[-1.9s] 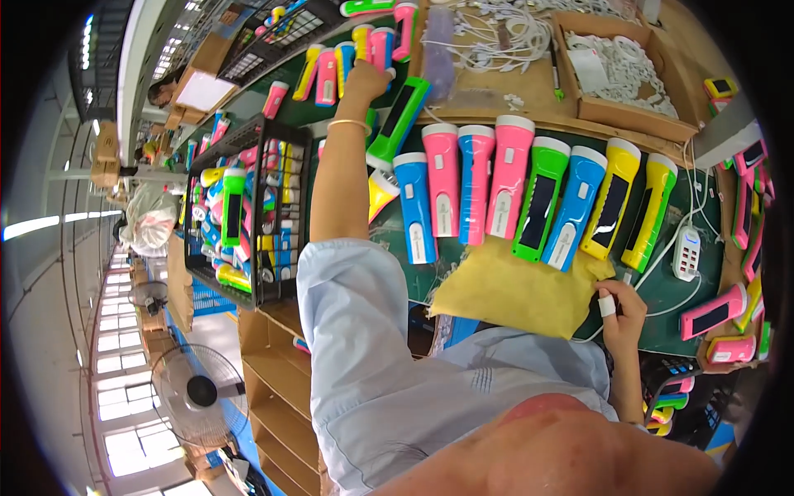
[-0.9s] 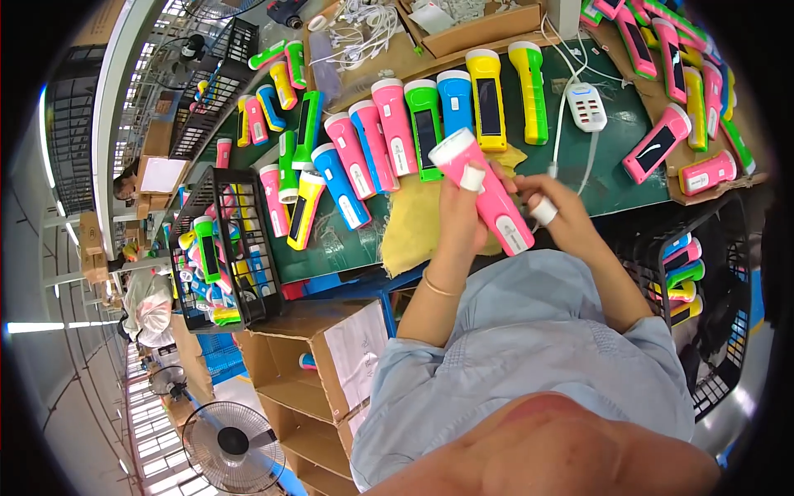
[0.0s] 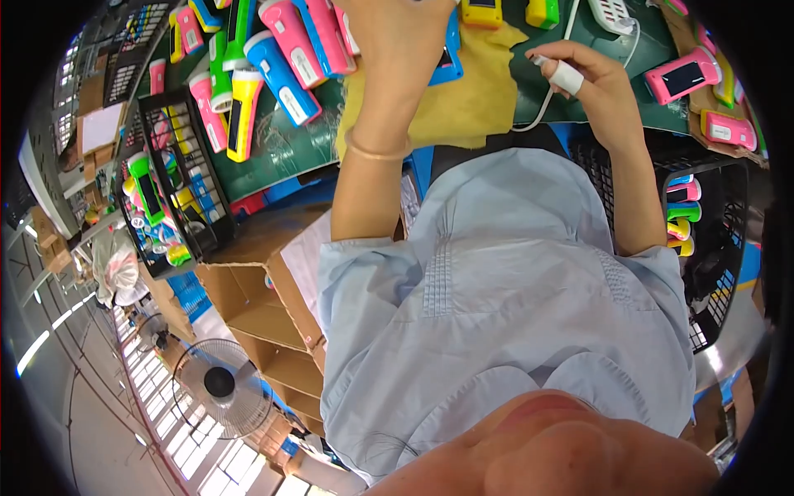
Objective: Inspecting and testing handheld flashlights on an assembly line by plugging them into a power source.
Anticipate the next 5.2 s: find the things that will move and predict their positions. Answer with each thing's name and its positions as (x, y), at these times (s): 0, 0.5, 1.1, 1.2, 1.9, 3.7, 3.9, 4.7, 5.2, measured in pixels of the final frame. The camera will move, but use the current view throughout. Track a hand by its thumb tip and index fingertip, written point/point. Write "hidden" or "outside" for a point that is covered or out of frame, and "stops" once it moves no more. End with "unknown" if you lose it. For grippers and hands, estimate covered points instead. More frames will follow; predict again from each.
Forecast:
pink and blue flashlight: (444, 52) (471, 69) (435, 70) (417, 71) (454, 61) (389, 45) (158, 156) hidden hidden
yellow and blue flashlight: (176, 37) (176, 37) (176, 37) (176, 37) hidden hidden hidden hidden outside
white charging cable: (541, 114) (534, 123) (541, 118) (562, 92) (536, 122) (524, 111) (560, 99) (548, 107) (539, 113)
left hand: outside (427, 6)/(464, 6) (386, 38)/(435, 9) (358, 57)/(420, 4) (477, 41)/(468, 32) (422, 47)/(358, 30) (137, 163)/(144, 158) (202, 7)/(212, 13) (519, 91)/(497, 53)
right hand: (546, 64)/(531, 56) (493, 75)/(503, 36) (511, 200)/(488, 189) (493, 171)/(487, 129) (535, 83)/(526, 93) (518, 47)/(498, 40) (619, 28)/(601, 34) (553, 54)/(524, 44) (535, 49)/(534, 18)

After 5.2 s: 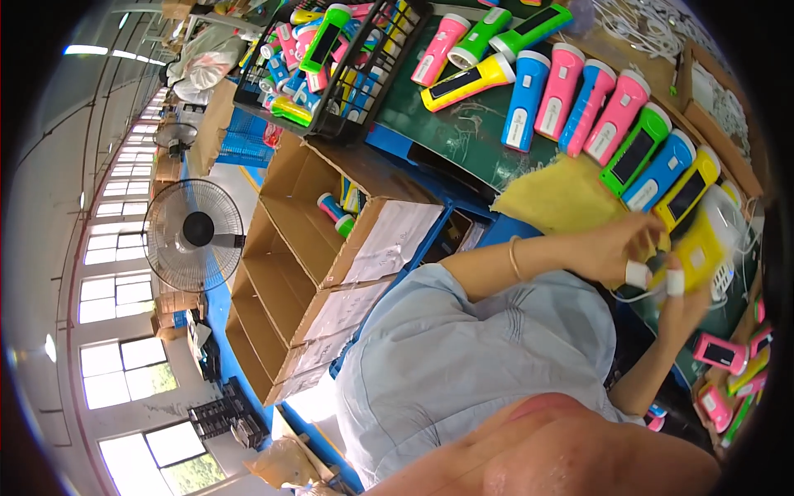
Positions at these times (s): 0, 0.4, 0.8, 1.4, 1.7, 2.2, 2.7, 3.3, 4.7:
yellow and blue flashlight: (703, 242) (672, 251) (682, 240) (674, 283) (664, 289) (684, 308) (671, 302) (677, 270) (673, 266)
white charging cable: (635, 298) (637, 301) (617, 303) (641, 305) (652, 302) (683, 310) (688, 248) (647, 312) (647, 311)
left hand: (648, 282)/(657, 248) (669, 242)/(672, 234) (676, 179)/(685, 206) (652, 292)/(661, 254) (640, 299)/(654, 256) (633, 319)/(660, 260) (634, 305)/(651, 254) (643, 274)/(666, 233) (645, 276)/(662, 234)
right hand: (672, 264)/(687, 247) (644, 287)/(650, 269) (640, 284)/(642, 272) (680, 236)/(679, 233) (669, 249)/(670, 249) (654, 339)/(686, 252) (627, 300)/(685, 264) (671, 266)/(690, 239) (678, 250)/(690, 238)

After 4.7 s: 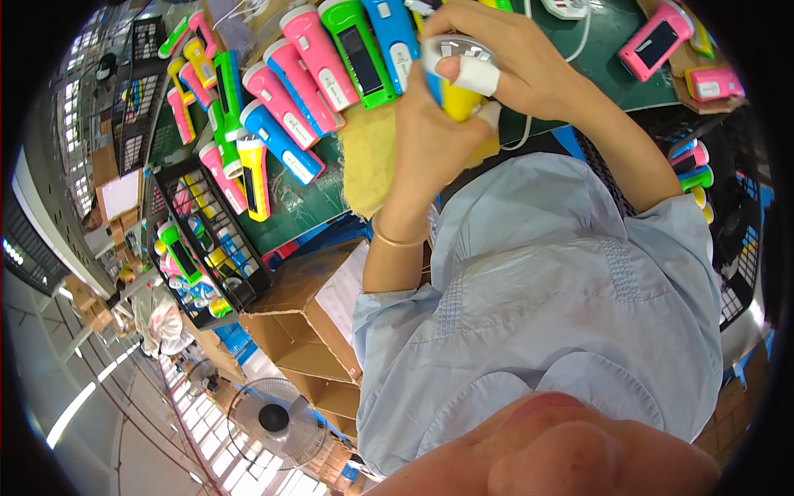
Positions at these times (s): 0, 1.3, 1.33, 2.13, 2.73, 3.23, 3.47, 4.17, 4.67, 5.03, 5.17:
yellow and blue flashlight: (457, 89) (690, 153) (703, 162) (696, 161) stops
yellow and pink flashlight: (200, 62) hidden hidden (197, 61) (554, 25) (437, 134) (422, 109) (373, 96) (380, 114) (371, 113) (422, 128)
white charging cable: (524, 136) (532, 128) (532, 128) (532, 128) (532, 128) (510, 146) (539, 64) (522, 130) (517, 121) (531, 99) (535, 82)
left hand: (489, 110)/(450, 63) (572, 109)/(559, 49) (562, 105)/(554, 54) (227, 64)/(204, 75) (485, 159)/(435, 110) (437, 94)/(445, 70) (393, 56)/(438, 39) (344, 29)/(324, 26) (331, 79)/(384, 49) (299, 112)/(356, 47) (423, 161)/(430, 66)
right hand: (442, 69)/(446, 37) (688, 165)/(671, 145) (695, 169)/(681, 156) (670, 110)/(677, 98) (474, 64)/(458, 37) (505, 110)/(491, 82) (488, 96)/(474, 71) (500, 70)/(489, 62) (487, 160)/(471, 138) (496, 181)/(478, 162) (473, 163)/(468, 112)

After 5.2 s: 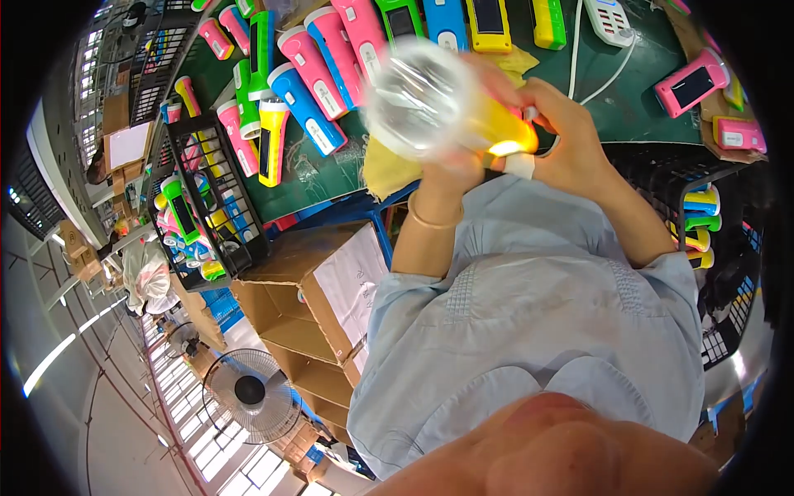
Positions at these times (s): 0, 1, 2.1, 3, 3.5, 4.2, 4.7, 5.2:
yellow and pink flashlight: (465, 114) (479, 97) (473, 82) (464, 55) (461, 73) (542, 19) hidden hidden
pink and blue flashlight: hidden (235, 26) (235, 26) (235, 26) (235, 26) (235, 26) (233, 34) outside
white charging cable: (574, 94) (550, 150) (552, 146) (615, 98) (551, 141) (548, 139) (558, 127) (565, 117)
white USB power strip: (608, 20) (608, 20) (608, 20) (608, 20) (608, 20) (608, 20) (633, 14) (656, 11)
left hand: (465, 145)/(482, 57) (512, 113)/(456, 48) (517, 91)/(453, 43) (342, 39)/(410, 5) (361, 45)/(452, 18) outside (256, 29)/(239, 49) (297, 25)/outside
right hand: (501, 160)/(505, 109) (532, 111)/(542, 120) (509, 68)/(508, 64) (505, 93)/(525, 51) (490, 93)/(475, 76) (573, 43)/(543, 42) unknown

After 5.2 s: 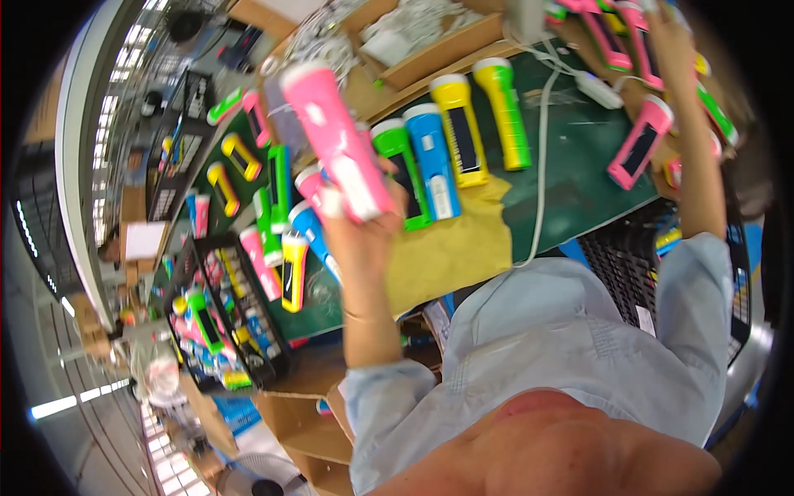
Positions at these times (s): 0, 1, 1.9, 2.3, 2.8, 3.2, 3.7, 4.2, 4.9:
pink and blue flashlight: (335, 140) (464, 220) (504, 246) (511, 272) (491, 248) (512, 250) (518, 273) (494, 280) (487, 293)
white charging cable: (538, 223) (531, 248) (533, 248) (575, 186) (536, 235) (547, 212) (551, 192) (567, 201) (524, 276)
white USB power strip: (598, 89) (564, 124) stops
left hand: (324, 188)/(350, 158) (456, 183)/(468, 168) (527, 248)/(487, 218) (537, 261)/(514, 232) (517, 236)/(489, 208) (534, 265)/(499, 212) (526, 293)/(521, 243) (496, 277)/(469, 228) (503, 274)/(473, 261)
right hand: (619, 35)/(631, 13) (533, 222)/(523, 214) (485, 210)/(483, 193) (501, 219)/(503, 209) (618, 135)/(602, 120) (572, 274)/(540, 180) (503, 309)/(485, 260) (484, 307)/(458, 251) (506, 304)/(474, 235)

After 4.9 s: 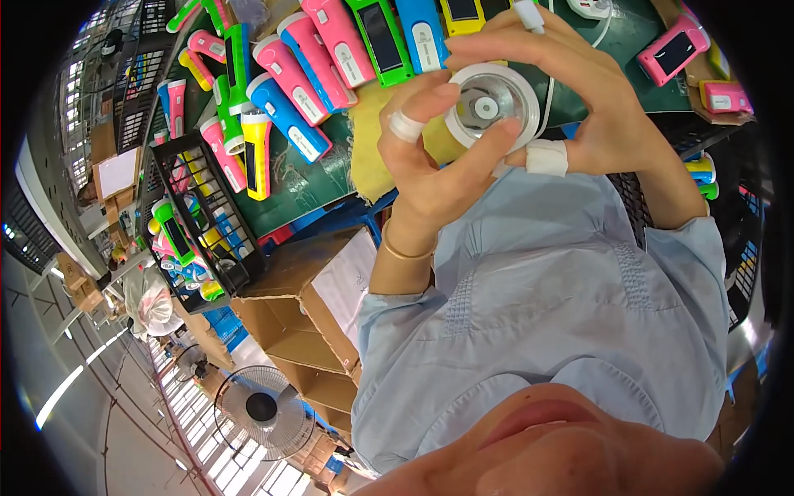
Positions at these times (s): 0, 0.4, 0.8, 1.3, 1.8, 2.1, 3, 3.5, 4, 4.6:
pink and blue flashlight: (490, 112) (493, 101) (502, 84) (513, 74) (512, 83) (514, 77) (515, 65) stops
white charging cable: (548, 109) (538, 72) (556, 57) (578, 40) outside (570, 50) (573, 38) (573, 38) (581, 35) outside
left hand: (510, 129)/(467, 88) (510, 121)/(507, 98) (545, 121)/(485, 39) (557, 119)/(509, 25) (545, 118)/(509, 40) (544, 107)/(506, 34) (550, 100)/(500, 25) (540, 93)/(498, 20) (540, 87)/(492, 16) (546, 89)/(486, 17)
right hand: (519, 155)/(466, 35) (532, 146)/(450, 30) (544, 119)/(458, 7) (572, 90)/(497, 7) (568, 98)/(498, 35) (562, 97)/(500, 26) (555, 84)/(505, 6) (551, 83)/(491, 6) (556, 83)/(490, 6) (543, 79)/(489, 6)

